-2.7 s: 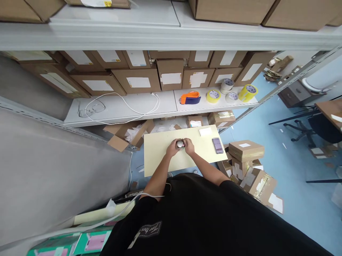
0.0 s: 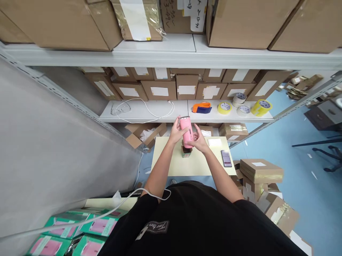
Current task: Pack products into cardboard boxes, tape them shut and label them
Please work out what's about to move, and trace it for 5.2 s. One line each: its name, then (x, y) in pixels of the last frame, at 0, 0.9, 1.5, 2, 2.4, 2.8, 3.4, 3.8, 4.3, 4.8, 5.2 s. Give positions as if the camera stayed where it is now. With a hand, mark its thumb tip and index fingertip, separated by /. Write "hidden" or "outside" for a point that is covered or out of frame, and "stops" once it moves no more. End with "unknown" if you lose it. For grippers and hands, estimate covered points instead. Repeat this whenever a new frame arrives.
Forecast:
pink tumbler: (187, 133) (188, 133) (187, 135) (187, 136) (188, 136) (186, 142) (185, 151) (184, 150) hidden hidden hidden
left hand: (188, 128)/(177, 115) (190, 127)/(183, 116) (189, 128)/(183, 118) (188, 129)/(181, 119) (190, 130)/(184, 122) (187, 139)/(183, 130) (187, 153)/(186, 148) (184, 149)/(182, 146) (182, 151)/(183, 146) (183, 155)/(184, 149) (184, 154)/(185, 150)
right hand: (186, 142)/(195, 124) (187, 143)/(198, 124) (186, 145)/(195, 128) (187, 146)/(195, 129) (187, 146)/(195, 131) (191, 149)/(194, 144) (190, 149)/(191, 151) (188, 151)/(189, 150) (186, 157)/(186, 151) (188, 152)/(189, 151) (188, 152)/(190, 151)

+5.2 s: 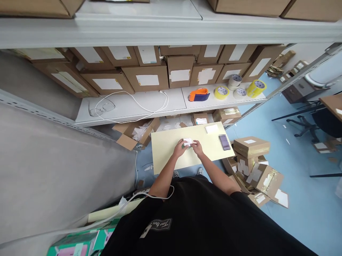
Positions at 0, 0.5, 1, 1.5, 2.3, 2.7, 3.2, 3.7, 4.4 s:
small green product box with white top: (188, 144) (167, 138) (155, 137) (161, 137) stops
orange and blue tape dispenser: (199, 95) (199, 95) (199, 95) (199, 95) (191, 109) (202, 137) (212, 146) stops
left hand: (187, 146)/(187, 142) (166, 138)/(162, 135) (155, 135)/(149, 132) (188, 129)/(185, 123) (186, 140)/(179, 133) (195, 142)/(190, 135) (197, 147)/(192, 142) (178, 162)/(172, 158) outside
right hand: (190, 144)/(191, 142) (168, 139)/(168, 138) (171, 134)/(171, 129) (206, 107)/(204, 98) (196, 115)/(194, 111) (207, 141)/(205, 137) (212, 150)/(212, 148) (196, 147)/(193, 143) (124, 248)/(111, 240)

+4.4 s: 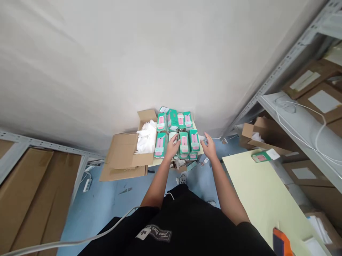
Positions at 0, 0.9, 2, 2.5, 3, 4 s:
brown cardboard shipping box: (123, 150) (123, 150) (131, 153) (124, 156) (110, 143) (240, 167)
left hand: (180, 140)/(178, 134) (157, 151)/(154, 145) (116, 164)/(115, 161) (106, 169)/(109, 166) (86, 165)/(92, 160) (208, 166)/(217, 149)
right hand: (202, 141)/(204, 133) (178, 143)/(178, 134) (133, 169)/(138, 158) (129, 166)/(134, 157) unknown

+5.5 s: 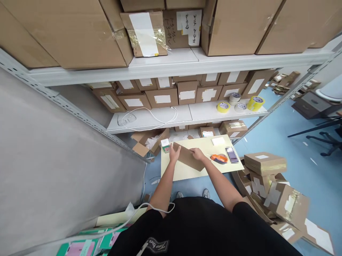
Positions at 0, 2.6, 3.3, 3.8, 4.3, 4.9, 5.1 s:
left hand: (181, 148)/(173, 144) (184, 159)/(179, 151) (189, 160)/(185, 154) (190, 160)/(185, 156) (190, 158)/(182, 147) (185, 154)/(179, 152) (185, 155)/(180, 154)
right hand: (191, 153)/(189, 154) (204, 154)/(203, 151) unknown

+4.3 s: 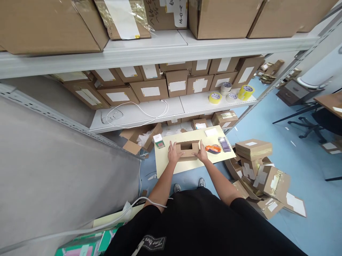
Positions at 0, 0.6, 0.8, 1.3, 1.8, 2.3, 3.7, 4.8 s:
orange and blue tape dispenser: (213, 149) (213, 149) (213, 149) (213, 149) (209, 145) (205, 140) (207, 141) (198, 145)
left hand: (185, 152)/(176, 142) (179, 148)/(173, 147) (179, 149)/(174, 149) (179, 150)/(174, 149) (179, 149)/(176, 149) (179, 150)/(176, 149) (182, 147)/(178, 145) (185, 143)/(184, 144)
right hand: (194, 153)/(200, 141) (192, 153)/(194, 146) (193, 153)/(194, 146) (204, 147)/(203, 138) unknown

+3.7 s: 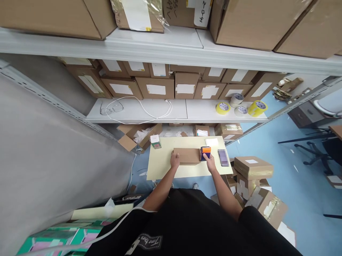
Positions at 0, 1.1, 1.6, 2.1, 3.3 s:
orange and blue tape dispenser: (206, 152) (195, 155) (195, 155) (185, 154) (181, 154)
left hand: (178, 154)/(175, 150) (181, 151)/(181, 151) (186, 146)/(186, 147) (172, 152)/(171, 153) (179, 161)/(176, 150)
right hand: (205, 154)/(203, 152) (196, 158)/(194, 156) (195, 159)/(194, 156) (185, 155)/(190, 155) (180, 153)/(186, 154)

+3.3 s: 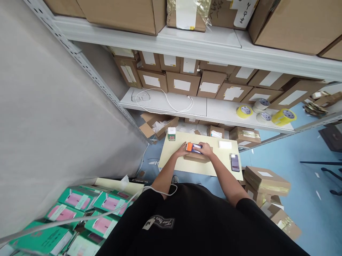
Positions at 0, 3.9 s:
orange and blue tape dispenser: (193, 148) (222, 161)
right hand: (193, 147)/(199, 149) (207, 160)/(211, 152)

